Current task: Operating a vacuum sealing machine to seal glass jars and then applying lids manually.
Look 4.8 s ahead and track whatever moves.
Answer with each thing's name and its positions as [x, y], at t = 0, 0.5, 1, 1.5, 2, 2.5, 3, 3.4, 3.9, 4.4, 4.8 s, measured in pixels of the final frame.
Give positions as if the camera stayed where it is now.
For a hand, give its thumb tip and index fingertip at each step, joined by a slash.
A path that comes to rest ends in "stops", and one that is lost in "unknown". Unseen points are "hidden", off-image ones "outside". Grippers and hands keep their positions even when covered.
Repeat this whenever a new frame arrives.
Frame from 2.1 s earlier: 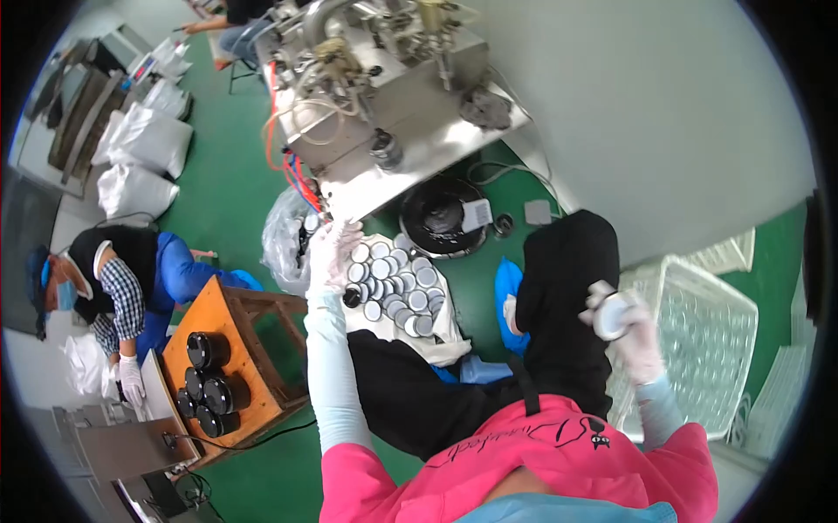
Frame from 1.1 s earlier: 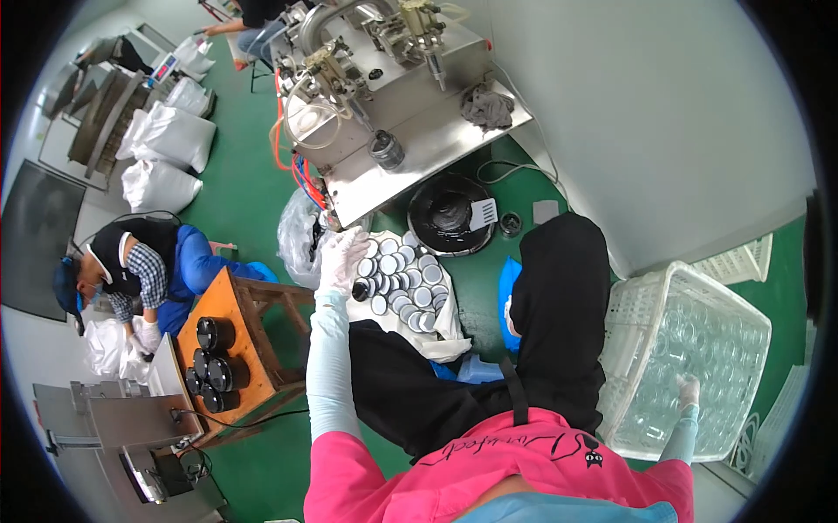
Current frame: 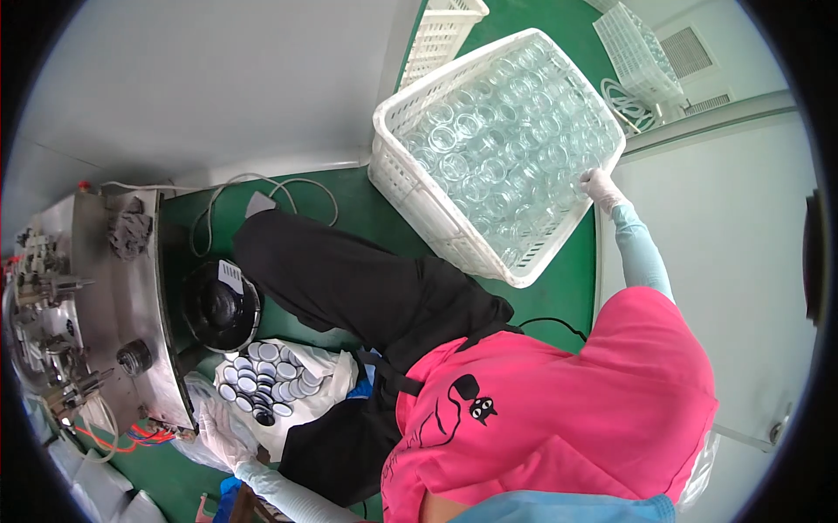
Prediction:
glass jar of dark paste: [134, 357] [134, 357] [134, 357] [154, 407] [161, 410] [158, 411] [158, 411] [158, 411] [163, 402] [188, 426] [317, 469]
black lid with white liner: hidden hidden hidden hidden hidden hidden [131, 351] [226, 343] [235, 346] [171, 447] [202, 471]
clear glass jar: [584, 180] [578, 160] [157, 270] [134, 361] [131, 368] stops
left hand: [203, 412]/[203, 402] [189, 407]/[183, 398] [149, 337]/[132, 370] [166, 381]/[153, 404] [177, 391]/[161, 410] [186, 459]/[188, 464] [192, 426]/[190, 419] [195, 449]/[194, 442] [175, 377]/[157, 406] [203, 399]/[174, 414] [274, 434]/[233, 438]
right hand: [579, 185]/[581, 184] [571, 161]/[576, 158] [187, 259]/[163, 234] [150, 350]/[133, 348] [144, 374]/[126, 356] [143, 371]/[125, 352] [141, 359]/[114, 332] [202, 344]/[199, 335] [200, 306]/[211, 344] [187, 445]/[160, 441] [359, 521]/[354, 521]

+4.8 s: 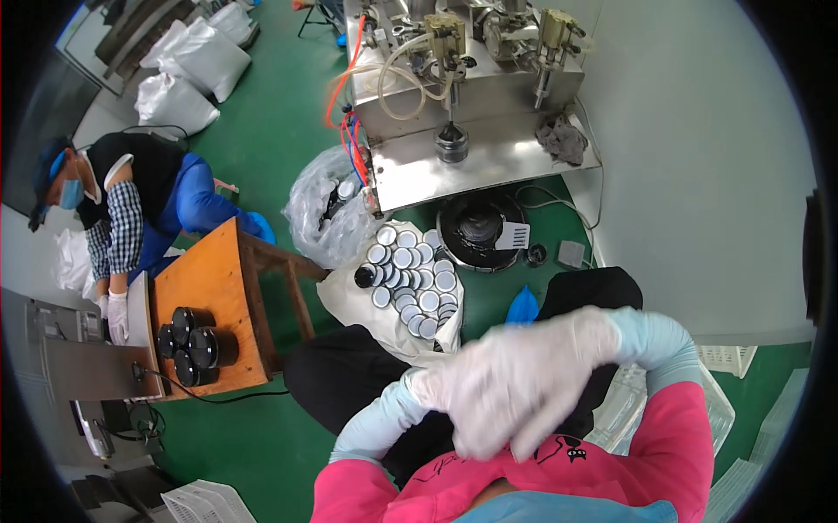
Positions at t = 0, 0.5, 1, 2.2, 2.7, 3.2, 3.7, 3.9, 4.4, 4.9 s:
glass jar of dark paste: [495, 392] [457, 329] [202, 250] [210, 284] stops
black lid with white liner: [459, 255] [452, 323] [200, 244] [199, 281] stops
clear glass jar: [452, 143] [452, 143] [452, 143] [452, 143] [452, 143] [450, 145] [414, 145] stops
clear glass jar: hidden hidden hidden hidden [701, 335] [498, 162] [455, 148] stops
left hand: [507, 341]/[509, 300] [477, 331]/[459, 281] [223, 250]/[197, 220] [362, 244]/[358, 204] [426, 223]/[416, 195] [464, 162]/[415, 129] [427, 158]/[386, 130] [402, 178]/[358, 162] [352, 222]/[336, 219] [360, 207]/[367, 198]
right hand: [522, 460]/[491, 451] [434, 334]/[414, 311] [677, 316]/[673, 281] [671, 427]/[675, 433] [697, 347]/[708, 328] [491, 176]/[503, 156] [447, 164]/[470, 121] [442, 165]/[467, 123] [444, 164]/[467, 123] [465, 182]/[492, 141]

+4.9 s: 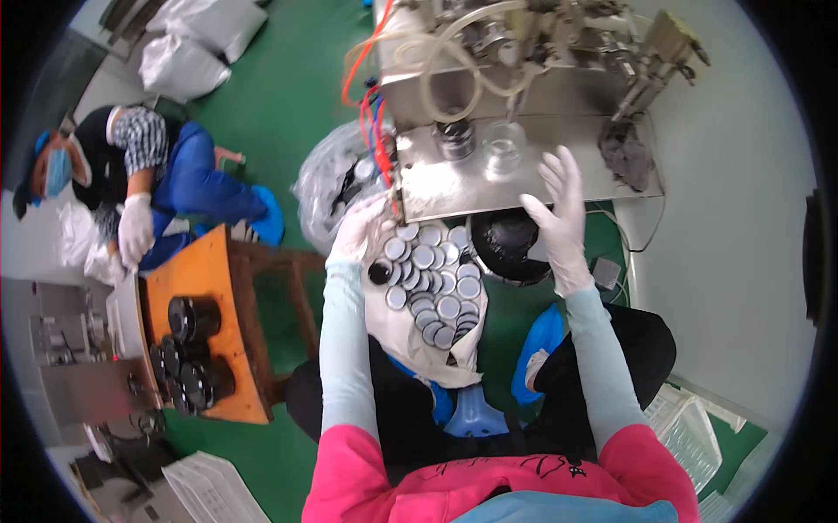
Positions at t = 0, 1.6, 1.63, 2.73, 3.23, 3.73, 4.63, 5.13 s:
clear glass jar: [454, 137] [458, 132] [460, 132] [522, 452] [453, 408] [127, 282] [151, 295] [151, 295]
black lid with white liner: hidden [472, 296] [474, 296] [531, 468] [431, 421] [112, 282] [142, 297] [142, 297]
group of black-lidded jars: [187, 374] [187, 374] [187, 374] [187, 374] [187, 374] [187, 374] [175, 347] [166, 340]
left hand: [385, 201]/[395, 189] [475, 152]/[453, 124] [476, 154]/[452, 125] [479, 450]/[534, 346] [485, 431]/[480, 360] [145, 284]/[128, 260] [225, 375]/[153, 344] [196, 354]/[148, 338]
right hand: [524, 199]/[563, 150] [470, 298]/[470, 282] [471, 299]/[472, 280] [552, 470]/[522, 482] [443, 401]/[413, 399] [252, 319]/[236, 267] [228, 355]/[177, 281] [210, 353]/[163, 289]

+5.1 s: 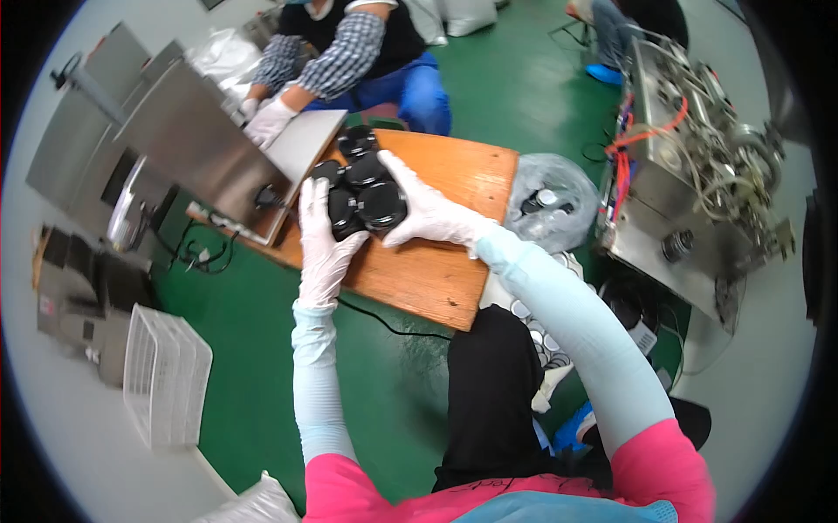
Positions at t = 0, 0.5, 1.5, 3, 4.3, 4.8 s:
clear glass jar: [677, 246] [677, 246] [677, 246] [638, 209] [627, 206] [627, 206]
clear glass jar: hidden hidden outside [672, 238] stops
left hand: [362, 234]/[326, 180] [496, 240]/[480, 185] [625, 331]/[635, 318] [644, 229]/[634, 197] [581, 219]/[583, 213] [564, 198]/[561, 200]
right hand: [392, 242]/[388, 154] [647, 363]/[647, 332] outside [662, 246]/[683, 228] [657, 238]/[683, 220] [659, 301]/[669, 289]

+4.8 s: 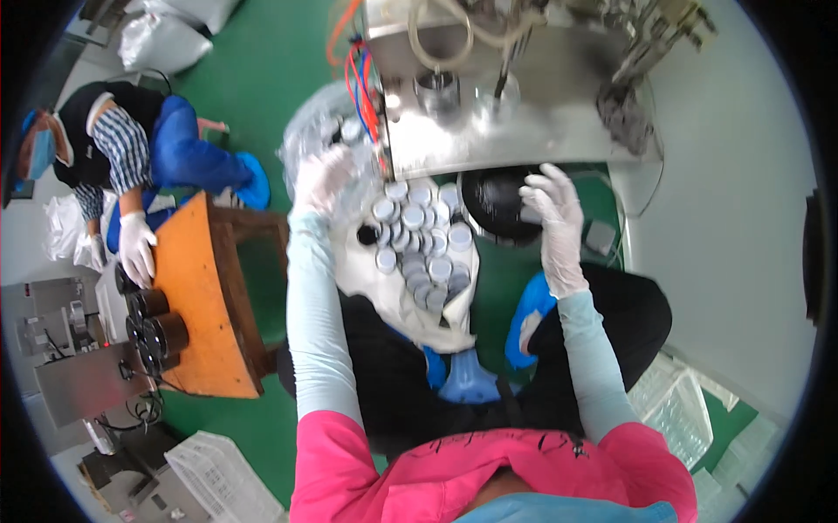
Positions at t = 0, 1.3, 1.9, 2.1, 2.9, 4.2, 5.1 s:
clear glass jar: [437, 93] [442, 96] [428, 100] [419, 121] [400, 232] [490, 414] [194, 307]
black lid with white liner: hidden hidden hidden hidden [463, 248] [463, 469] [188, 308]
left hand: [344, 147]/[349, 145] [444, 113]/[402, 62] [462, 109]/[437, 79] [459, 131]/[421, 97] [438, 246]/[387, 190] [514, 391]/[545, 374] [213, 299]/[174, 283]
right hand: [533, 194]/[545, 168] [453, 247]/[458, 240] [457, 254]/[460, 252] [463, 255]/[462, 250] [459, 255]/[460, 249] [486, 497]/[444, 510] [644, 358]/[636, 315]

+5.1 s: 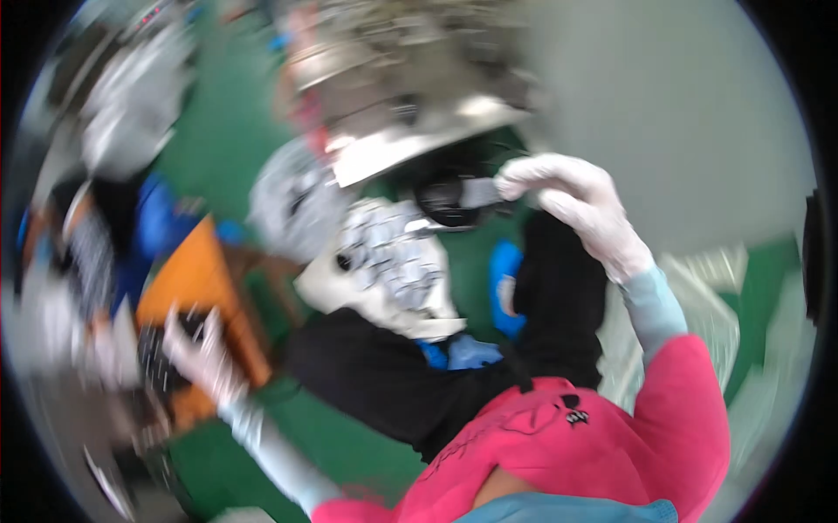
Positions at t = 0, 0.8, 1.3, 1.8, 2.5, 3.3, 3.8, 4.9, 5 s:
clear glass jar: [194, 329] [188, 340] [185, 346] stops
clear glass jar: [405, 110] [405, 110] [405, 110] [393, 109] [353, 115] stops
black lid with white liner: [189, 327] [178, 341] [171, 349] stops
clear glass jar: hidden hidden [699, 359] [555, 129] [402, 108] stops
black lid with white liner: hidden hidden hidden hidden hidden hidden [381, 229] [415, 272] [426, 270]
left hand: [209, 318]/[174, 309] [387, 199]/[378, 161] [398, 174]/[358, 142] [410, 120]/[373, 105] [311, 204]/[284, 204] [319, 191]/[330, 185] [311, 188]/[319, 188] [324, 184]/[324, 181] [324, 181]/[325, 178]
right hand: [544, 201]/[515, 175] [679, 359]/[685, 356] [701, 354]/[697, 357] [564, 150]/[578, 143] [396, 127]/[410, 80] [438, 160]/[436, 152] [386, 245]/[377, 240] [415, 262]/[404, 259] [424, 262]/[412, 259]

